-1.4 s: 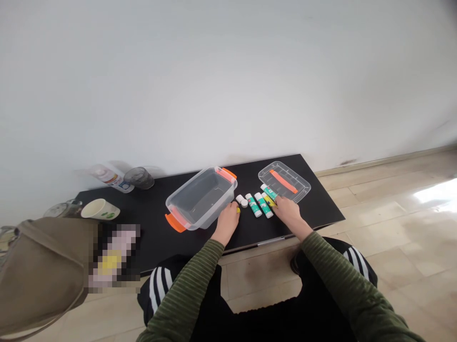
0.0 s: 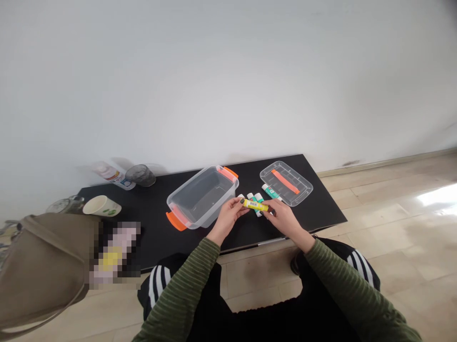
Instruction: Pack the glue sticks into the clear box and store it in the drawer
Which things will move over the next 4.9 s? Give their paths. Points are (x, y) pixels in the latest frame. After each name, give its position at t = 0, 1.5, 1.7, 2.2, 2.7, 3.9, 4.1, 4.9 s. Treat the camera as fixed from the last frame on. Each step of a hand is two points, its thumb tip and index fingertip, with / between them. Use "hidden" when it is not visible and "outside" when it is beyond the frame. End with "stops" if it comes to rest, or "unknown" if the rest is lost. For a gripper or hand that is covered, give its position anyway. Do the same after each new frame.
yellow glue stick: (256, 205) (268, 201) stops
green and white glue stick: (272, 193) (272, 193) (272, 193) (272, 193) (270, 195) (260, 203) (260, 205) (257, 215)
left hand: (245, 200)/(244, 201) (242, 208)/(250, 201) (243, 210)/(251, 202) (244, 210)/(250, 204) (246, 212)/(248, 208) (244, 198)/(244, 195) (245, 200)/(246, 196) (252, 205)/(253, 200)
right hand: (265, 211)/(261, 205) (273, 207)/(276, 207) (273, 208)/(275, 208) (273, 204)/(274, 204) (274, 201)/(275, 200) (270, 211)/(265, 202) (269, 211)/(263, 203) (263, 225)/(261, 220)

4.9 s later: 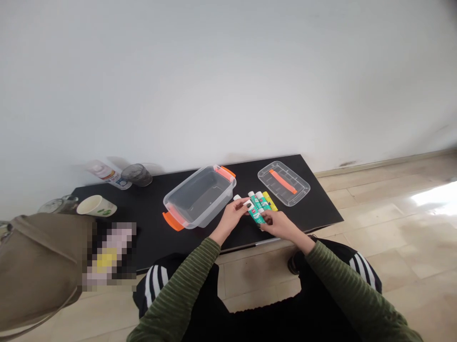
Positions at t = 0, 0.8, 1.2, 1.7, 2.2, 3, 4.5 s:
green and white glue stick: (256, 201) (256, 201) (256, 201) (245, 205) (253, 201) (257, 209) (242, 222)
green and white glue stick: (256, 215) (273, 197) stops
white glue stick cap: (237, 198) (240, 203) (242, 207) (240, 204) (237, 200) (245, 206) hidden
left hand: (250, 204)/(251, 199) (238, 208)/(242, 201) (242, 211)/(246, 204) (239, 214)/(243, 208) (243, 200)/(243, 201) (244, 198)/(244, 206) (210, 210)/(212, 203)
right hand: (262, 225)/(259, 220) (277, 204)/(279, 203) (259, 206)/(259, 204) (249, 212)/(252, 208) (258, 208)/(260, 205) (263, 215)/(260, 206) (250, 225)/(250, 232)

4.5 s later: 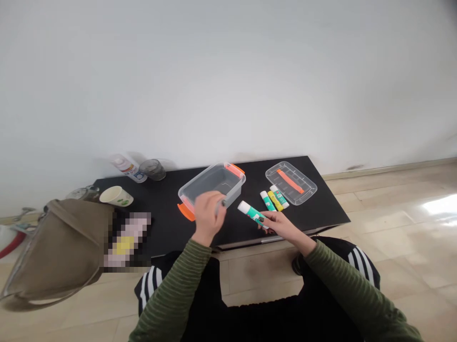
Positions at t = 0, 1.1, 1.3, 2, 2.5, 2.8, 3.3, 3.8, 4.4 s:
clear plastic box with orange latches: (212, 189) (231, 205) (232, 205) (234, 202) (236, 200) stops
green and white glue stick: (253, 214) (220, 223) (221, 225) (223, 217) stops
green and white glue stick: (268, 202) (268, 202) (268, 202) (269, 207) (268, 204) (282, 186) (235, 205) (229, 213) (229, 213)
left hand: (221, 202)/(223, 196) (208, 219)/(202, 202) (208, 218)/(203, 201) (208, 206)/(209, 190) (210, 205)/(211, 188) stops
right hand: (259, 219)/(258, 226) (219, 227)/(227, 221) (227, 231)/(229, 224) (273, 202)/(273, 195) (267, 207)/(271, 206) (279, 194)/(281, 195) (236, 210)/(244, 207) (235, 211)/(239, 210) (279, 201)/(279, 201)

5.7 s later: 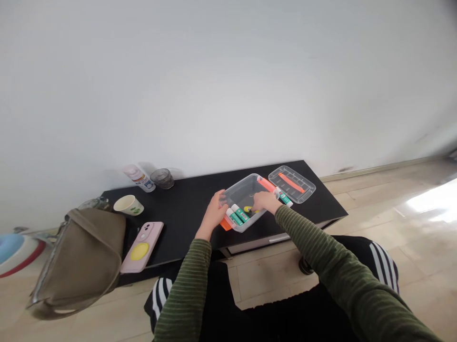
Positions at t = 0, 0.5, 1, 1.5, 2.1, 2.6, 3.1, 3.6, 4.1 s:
green and white glue stick: (284, 198) (284, 198) (281, 194) (282, 195) (282, 199) (278, 174) (254, 196) (272, 200) (272, 200)
left hand: (226, 206)/(225, 191) (226, 206)/(225, 191) (225, 206)/(224, 191) (226, 206)/(225, 191) (225, 206)/(224, 191) (226, 207)/(225, 191) (226, 207)/(225, 191) (226, 206)/(226, 191) (227, 194)/(224, 187)
right hand: (253, 212)/(256, 204) (253, 205)/(252, 205) (279, 195)/(280, 191) (283, 199)/(284, 194) (283, 203)/(283, 199) (278, 182)/(279, 174) (258, 198)/(259, 196) (264, 189)/(258, 186) (295, 199)/(294, 200)

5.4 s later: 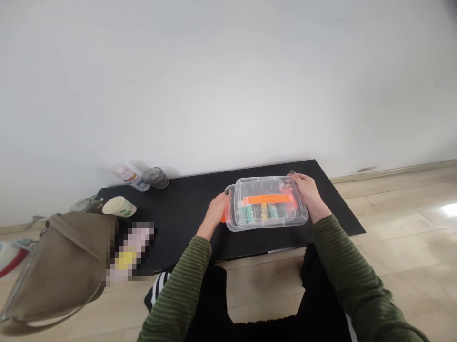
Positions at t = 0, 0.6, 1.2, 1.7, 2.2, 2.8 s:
clear lid with orange handle: (270, 199) (261, 201) stops
left hand: (229, 192)/(233, 196) (231, 196)/(234, 198) (232, 198)/(224, 191) (236, 203)/(235, 201) (232, 203)/(229, 199) (233, 202)/(228, 194)
right hand: (290, 172)/(289, 177) (275, 178)/(272, 175) (283, 184)/(284, 180) (280, 195)/(280, 196) unknown

